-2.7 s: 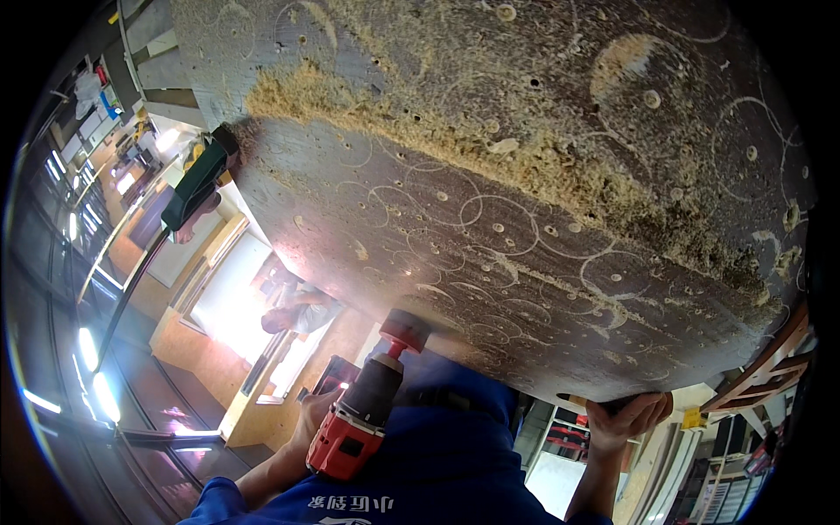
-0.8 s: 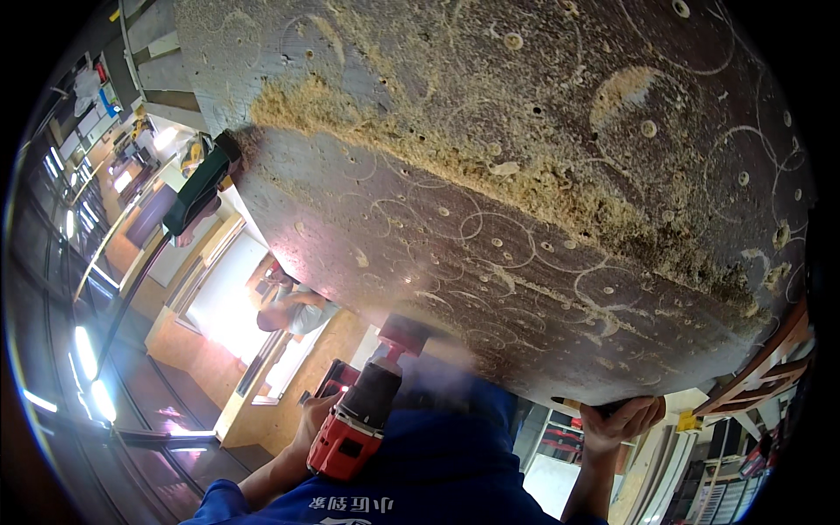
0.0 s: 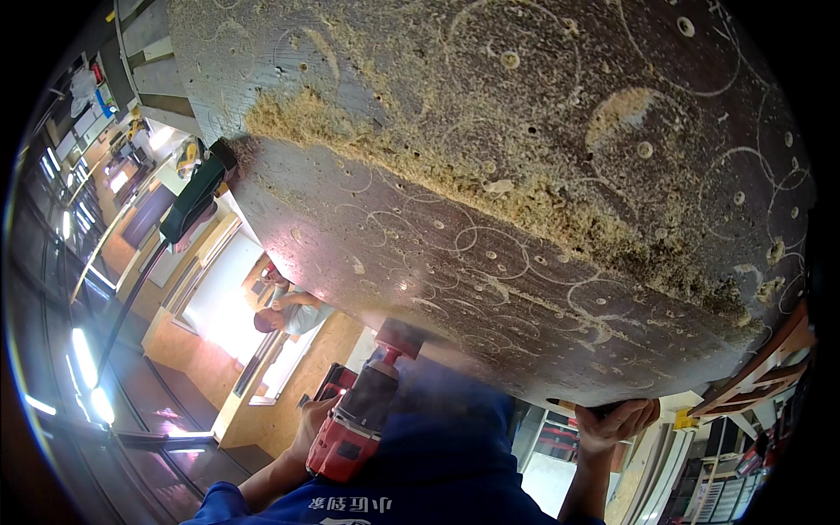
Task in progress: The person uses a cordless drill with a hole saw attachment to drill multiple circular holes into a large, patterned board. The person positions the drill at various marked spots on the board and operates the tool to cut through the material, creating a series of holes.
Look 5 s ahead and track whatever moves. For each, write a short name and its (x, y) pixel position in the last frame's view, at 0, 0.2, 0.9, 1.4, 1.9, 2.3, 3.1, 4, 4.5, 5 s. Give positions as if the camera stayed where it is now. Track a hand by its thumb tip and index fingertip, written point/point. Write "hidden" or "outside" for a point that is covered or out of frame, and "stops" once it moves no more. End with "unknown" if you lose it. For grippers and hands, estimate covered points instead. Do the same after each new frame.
red and black cordless drill with hole saw: (362, 406) (361, 406) (366, 407) (365, 404) (365, 404) (365, 405) (366, 405) (367, 405) (367, 407) (357, 390)
right hand: (573, 401)/(646, 399) (572, 403)/(645, 399) (573, 402)/(647, 397) (573, 397)/(647, 397) (571, 397)/(646, 399) (573, 398)/(645, 398) (581, 393)/(645, 398) (579, 396)/(645, 400) (578, 402)/(644, 399) (592, 396)/(631, 385)

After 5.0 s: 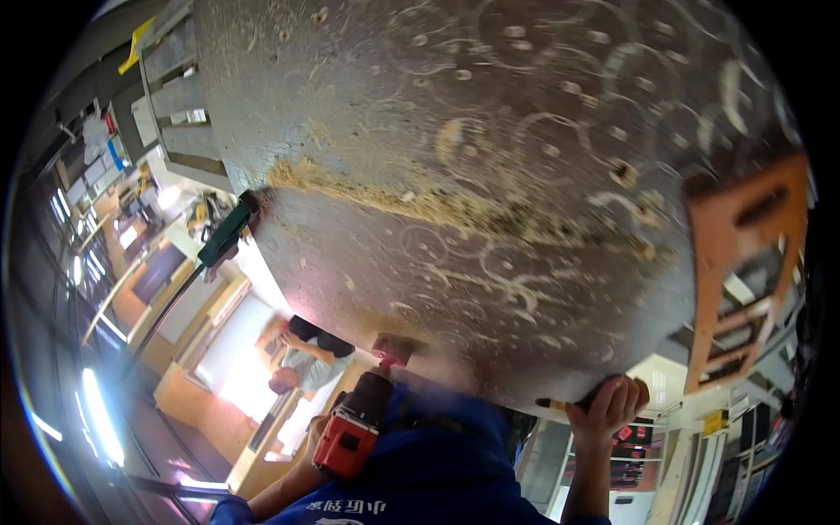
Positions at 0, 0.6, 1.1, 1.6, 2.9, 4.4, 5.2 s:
red and black cordless drill with hole saw: (361, 411) (335, 373) (347, 374) (357, 392) (350, 383) (361, 402) (363, 400)
left hand: (365, 431)/(362, 414) (349, 403)/(347, 388) (368, 399)/(363, 382) (379, 411)/(367, 381) (369, 405)/(361, 376) (373, 438)/(343, 365) (368, 434)/(344, 365)
right hand: (580, 391)/(615, 372) (589, 377)/(610, 353) (578, 370)/(623, 349) (589, 347)/(630, 336) (590, 363)/(624, 343) (594, 375)/(628, 355) (585, 375)/(628, 360)

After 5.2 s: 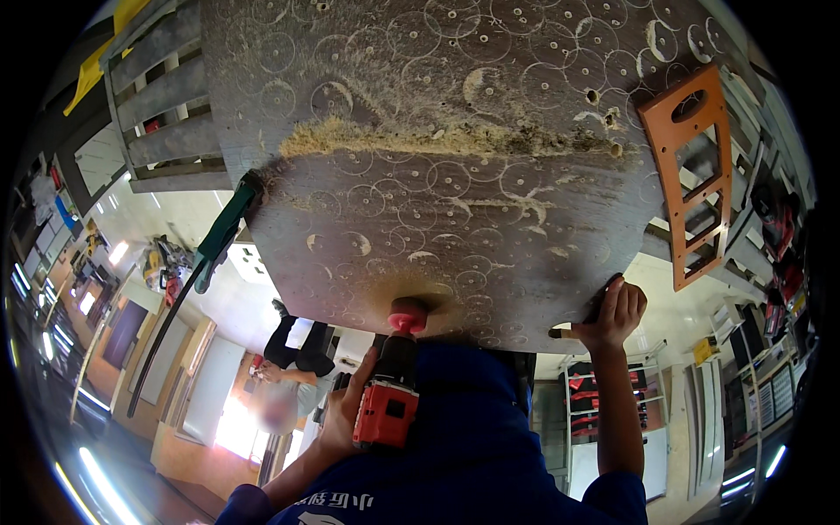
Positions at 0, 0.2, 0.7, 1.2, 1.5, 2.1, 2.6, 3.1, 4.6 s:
right hand: (584, 303)/(620, 272) (580, 301)/(621, 272) (581, 302)/(620, 274) (576, 307)/(620, 276) (570, 314)/(621, 275) (567, 318)/(620, 276) (567, 319)/(621, 277) (570, 321)/(622, 278) (574, 315)/(622, 280)

